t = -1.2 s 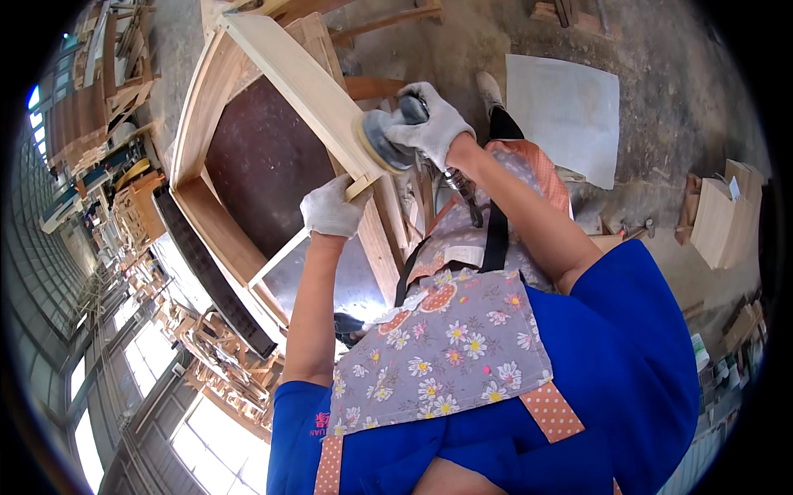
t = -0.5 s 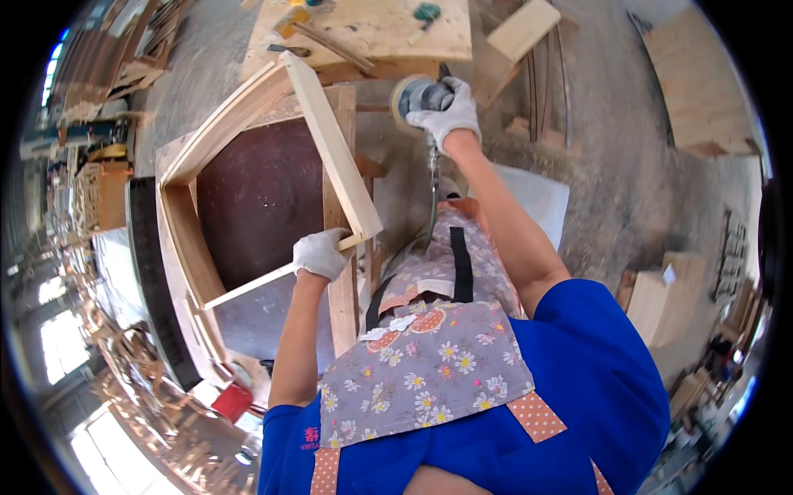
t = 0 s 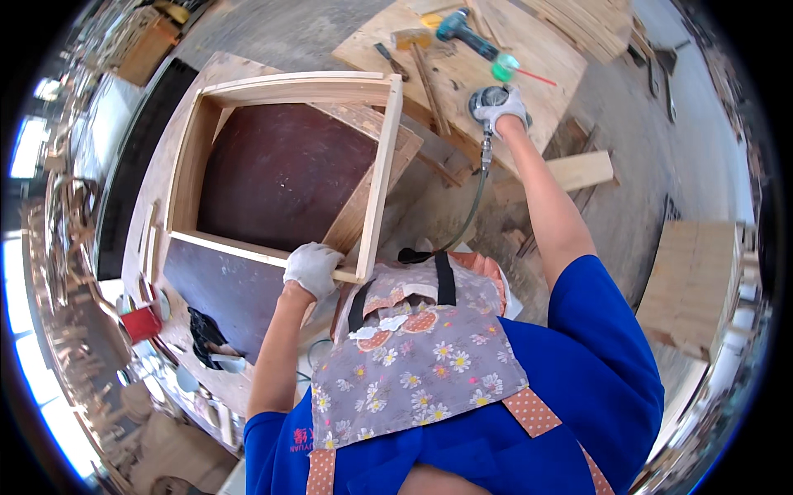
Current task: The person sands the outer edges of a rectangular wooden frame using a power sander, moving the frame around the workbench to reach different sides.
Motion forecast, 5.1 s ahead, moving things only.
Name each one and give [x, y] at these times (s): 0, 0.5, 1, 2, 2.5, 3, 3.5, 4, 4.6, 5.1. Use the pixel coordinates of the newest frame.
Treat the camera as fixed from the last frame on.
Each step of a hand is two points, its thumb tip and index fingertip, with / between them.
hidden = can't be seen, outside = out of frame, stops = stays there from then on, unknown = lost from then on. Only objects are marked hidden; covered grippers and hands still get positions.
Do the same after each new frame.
rectangular wooden frame: [287, 173] [292, 177] [295, 177] [293, 181] [288, 176] [247, 166] [287, 105] [304, 87] [323, 114] [265, 186]
pneumatic orbital sander: [493, 108] [483, 92] [480, 91] [475, 89] stops
left hand: [334, 273]/[340, 262] [333, 280]/[338, 269] [332, 278]/[337, 272] [305, 284]/[289, 284] [324, 265]/[344, 244] [202, 279]/[212, 245] [206, 196]/[221, 144] [331, 190]/[315, 152] [324, 216]/[308, 196] [300, 245]/[293, 239]
right hand: [475, 112]/[504, 89] [470, 91]/[487, 76] [471, 92]/[489, 72] [467, 91]/[492, 69] [460, 85]/[482, 53] [366, 159]/[350, 97] [342, 213]/[337, 195] [345, 110]/[366, 27] [369, 100]/[389, 50] [360, 140]/[354, 142]

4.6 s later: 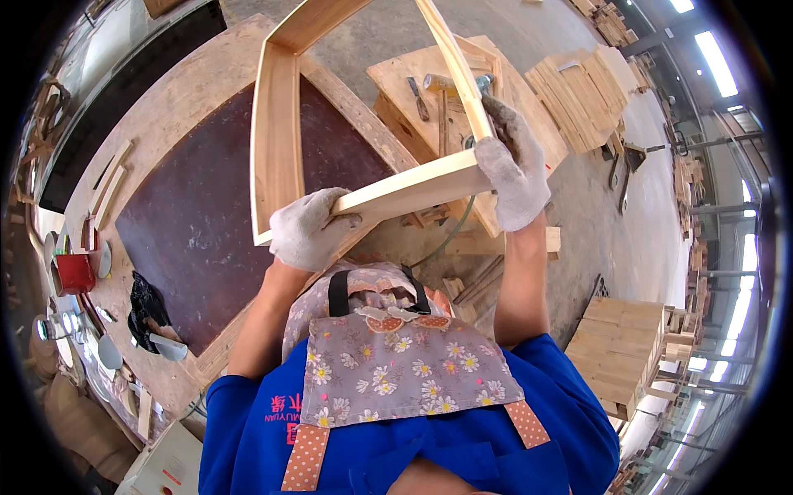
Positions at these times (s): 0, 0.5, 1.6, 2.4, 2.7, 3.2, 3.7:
rectangular wooden frame: [372, 124] [265, 167] [263, 166] [273, 153] [280, 162] [276, 160] [273, 161]
left hand: [354, 220]/[346, 195] [298, 240]/[291, 232] [219, 288]/[213, 278] [168, 133]/[172, 138] [170, 88]/[167, 109] [162, 91]/[160, 110] [174, 128]/[179, 135]
right hand: [475, 144]/[487, 108] [385, 159]/[372, 158] [391, 184]/[390, 176] [407, 191]/[405, 185] [412, 208]/[409, 198] [408, 208]/[408, 198] [400, 204]/[401, 194]

